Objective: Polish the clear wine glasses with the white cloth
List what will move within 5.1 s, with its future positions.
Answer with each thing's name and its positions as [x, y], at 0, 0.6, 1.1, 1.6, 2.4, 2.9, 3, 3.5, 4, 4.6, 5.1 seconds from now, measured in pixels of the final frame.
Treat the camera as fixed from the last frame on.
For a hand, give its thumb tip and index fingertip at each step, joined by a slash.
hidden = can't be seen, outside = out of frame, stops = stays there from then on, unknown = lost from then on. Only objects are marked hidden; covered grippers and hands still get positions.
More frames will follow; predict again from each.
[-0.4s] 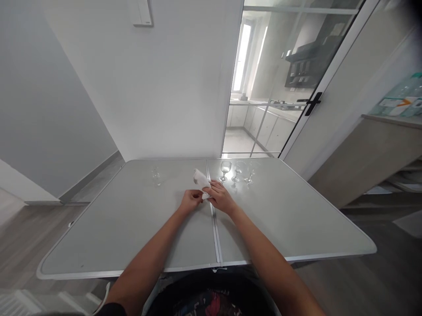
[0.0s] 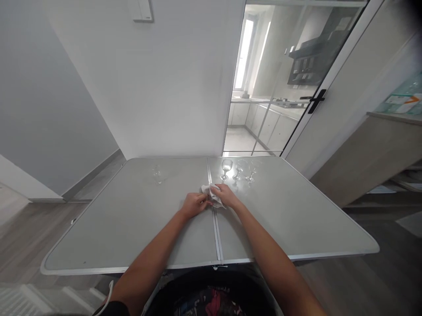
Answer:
white cloth: [214, 195] [217, 201] [210, 197] [216, 174] [212, 186] [209, 192] [210, 193] [206, 196] [205, 195] [203, 195] [205, 187]
clear wine glass: [209, 197] [210, 196] [208, 189] [205, 191] [206, 185] [206, 183] [206, 182] [200, 186] [199, 186] [197, 185] [195, 183]
left hand: [210, 201]/[208, 203] [210, 197]/[209, 195] [207, 188]/[206, 197] [206, 190]/[206, 198] [205, 188]/[207, 196] [205, 190]/[205, 199] [205, 189]/[203, 200] [201, 185]/[203, 179] [196, 184]/[201, 179] [195, 182]/[198, 179] [195, 182]/[195, 177]
right hand: [212, 188]/[216, 195] [213, 185]/[215, 193] [216, 182]/[214, 189] [206, 192]/[205, 177] [219, 179]/[207, 183] [206, 187]/[206, 187] [206, 188]/[206, 188] [204, 193]/[204, 193] unknown

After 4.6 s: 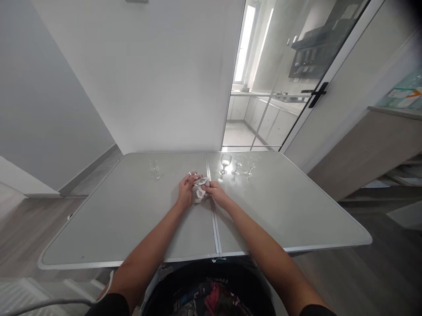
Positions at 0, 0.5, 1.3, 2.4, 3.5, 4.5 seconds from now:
white cloth: [201, 190] [203, 182] [203, 190] [206, 185] [207, 189] [211, 177]
left hand: [193, 177]/[196, 174] [193, 177]/[193, 172] [198, 179]/[197, 175] [200, 180]/[198, 174] [193, 181]/[195, 173] [193, 178]/[185, 173]
right hand: [201, 186]/[203, 190] [203, 188]/[202, 184] [203, 188]/[205, 189] [204, 187]/[205, 185] [210, 180]/[209, 182] [211, 180]/[215, 176]

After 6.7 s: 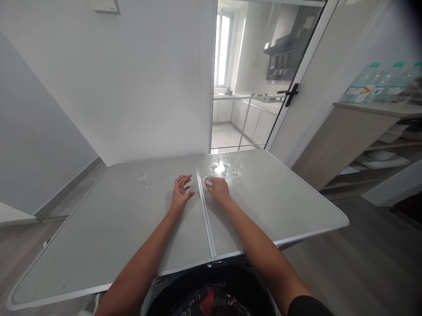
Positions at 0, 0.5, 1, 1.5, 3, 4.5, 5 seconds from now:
white cloth: [209, 183] [224, 191] [224, 191] [225, 190] [197, 193] hidden [195, 195]
clear wine glass: [208, 178] [222, 174] stops
clear wine glass: [142, 178] [142, 178] [142, 178] [142, 178] [169, 182] [188, 189] [189, 195]
left hand: [195, 191]/[186, 178] [191, 186]/[189, 183] [176, 183]/[175, 182] [144, 190]/[136, 188] [175, 181]/[169, 177] [186, 190]/[189, 184] [193, 200]/[192, 189]
right hand: [208, 184]/[208, 185] [221, 179]/[222, 180] [221, 180]/[222, 180] [221, 179]/[223, 179] [205, 184]/[204, 178] unknown

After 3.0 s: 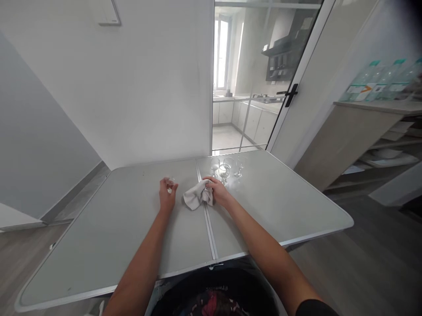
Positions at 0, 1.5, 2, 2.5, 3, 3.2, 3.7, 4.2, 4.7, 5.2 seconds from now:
white cloth: [198, 195] hidden [196, 197] [198, 189] stops
clear wine glass: [170, 184] [189, 191] [190, 196] [194, 191] stops
left hand: [176, 184]/[170, 180] [187, 192]/[190, 186] [194, 202]/[193, 191] [195, 197]/[193, 186] [198, 197]/[194, 185] [198, 198]/[195, 186] [197, 197]/[195, 186] [198, 199]/[196, 188] [196, 197]/[192, 186] [196, 196]/[194, 185]

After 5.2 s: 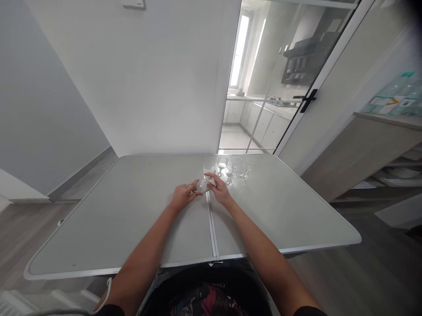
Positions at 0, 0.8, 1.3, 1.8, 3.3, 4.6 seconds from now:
white cloth: [206, 183] [205, 187] [207, 185] [207, 185] [211, 175] [202, 187]
left hand: [201, 192]/[199, 182] [202, 195]/[199, 183] [202, 194]/[199, 182] [200, 193]/[200, 182] [200, 187]/[196, 180] [206, 197]/[202, 191]
right hand: [207, 184]/[205, 175] [206, 193]/[202, 178] [205, 193]/[204, 178] [207, 185]/[204, 176] [222, 174]/[221, 169] [209, 180]/[209, 185]

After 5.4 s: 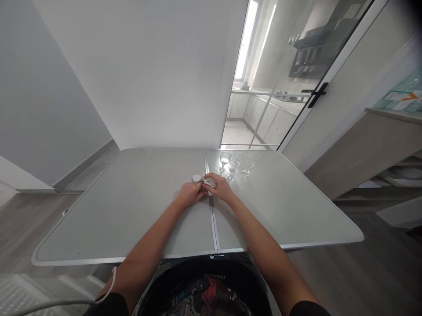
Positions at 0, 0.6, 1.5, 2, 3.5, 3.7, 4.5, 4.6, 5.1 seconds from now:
white cloth: [204, 182] [210, 187] [214, 193] [212, 189] [210, 190] [210, 191] [213, 194] [207, 190] [205, 185]
clear wine glass: [204, 187] [206, 187] [206, 189] [205, 186] [193, 175] [197, 177] [196, 178] [188, 174] hidden
left hand: [205, 191]/[203, 187] [206, 189]/[203, 196] [207, 193]/[201, 194] [207, 187]/[201, 194] [201, 179]/[194, 178] [204, 183]/[197, 180] [204, 182]/[196, 182] [198, 177]/[191, 178] unknown
right hand: [205, 185]/[203, 180] [207, 193]/[204, 186] [206, 185]/[206, 185] [208, 184]/[206, 179] [215, 172]/[210, 176] unknown

